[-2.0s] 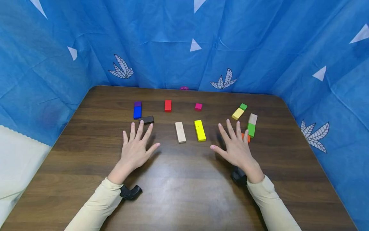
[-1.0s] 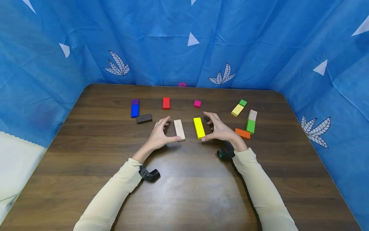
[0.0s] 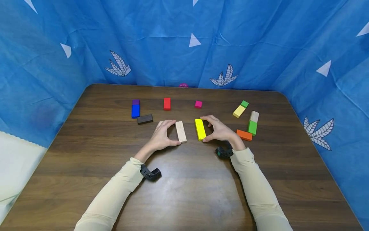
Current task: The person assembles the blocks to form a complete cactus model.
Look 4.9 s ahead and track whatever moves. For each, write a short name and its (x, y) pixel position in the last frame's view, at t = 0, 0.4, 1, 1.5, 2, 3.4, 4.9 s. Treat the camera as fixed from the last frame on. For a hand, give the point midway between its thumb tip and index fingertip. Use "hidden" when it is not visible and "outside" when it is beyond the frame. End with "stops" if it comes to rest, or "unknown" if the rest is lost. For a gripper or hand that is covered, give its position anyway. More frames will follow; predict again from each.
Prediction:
long natural wood block: (181, 132) (180, 134) (187, 158) (191, 164) stops
long bright yellow block: (200, 130) (201, 129) (199, 132) (194, 136) stops
left hand: (177, 132) (177, 135) (184, 159) (188, 165) (188, 165) (189, 165) (191, 154)
right hand: (201, 130) (203, 129) (199, 133) (195, 136) (194, 135) (193, 136) (201, 103)

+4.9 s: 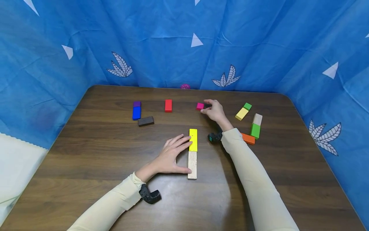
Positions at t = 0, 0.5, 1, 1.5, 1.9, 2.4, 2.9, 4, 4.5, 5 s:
small magenta block: (200, 107) (200, 107) (196, 116) (195, 125) stops
right hand: (203, 105) (203, 106) (199, 115) (197, 124) (197, 125) (196, 124) (196, 125) (199, 122) (234, 135) (257, 141)

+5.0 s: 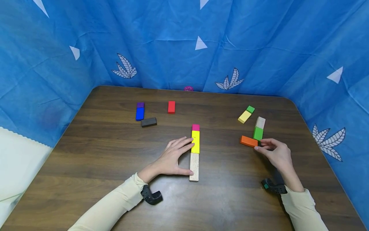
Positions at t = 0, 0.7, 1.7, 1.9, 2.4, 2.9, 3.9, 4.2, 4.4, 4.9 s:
orange block: (249, 141) (249, 141) (219, 136) (211, 137) (209, 138) stops
right hand: (260, 144) (257, 144) (226, 138) (219, 138) (215, 140) (214, 141) (237, 130) (263, 126) (265, 129) (261, 133)

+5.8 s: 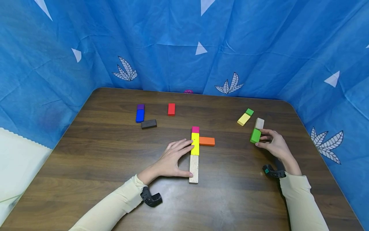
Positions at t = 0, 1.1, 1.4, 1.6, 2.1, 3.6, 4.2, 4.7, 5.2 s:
green rectangular block: (255, 136) (223, 135) (220, 137) (220, 138) (219, 138) (213, 131) stops
right hand: (260, 137) (226, 136) (223, 138) (222, 139) (222, 139) (216, 132) (216, 132) (235, 121) (264, 120)

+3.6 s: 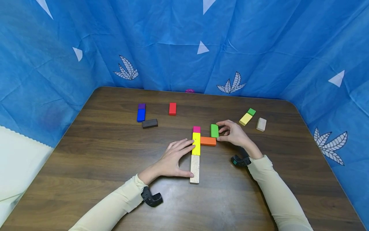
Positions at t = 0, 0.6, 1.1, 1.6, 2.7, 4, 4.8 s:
short natural wood block: (262, 124) (262, 124) (262, 124) (262, 124) (262, 123) (220, 117) (217, 119)
right hand: (217, 132) (217, 132) (237, 121) (266, 120) (267, 123) (223, 117) (220, 120)

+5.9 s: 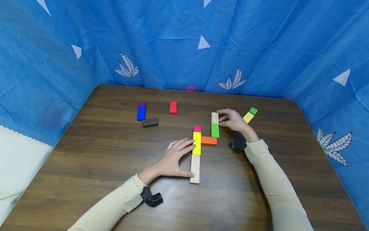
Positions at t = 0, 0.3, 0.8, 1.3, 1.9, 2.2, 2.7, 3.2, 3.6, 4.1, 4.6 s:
red block: (173, 108) (173, 108) (173, 108) (173, 108) (173, 108) (173, 108) (173, 108) (173, 109) (184, 110) (193, 118) (194, 119)
right hand: (219, 118) (219, 118) (219, 120) (215, 130) unknown

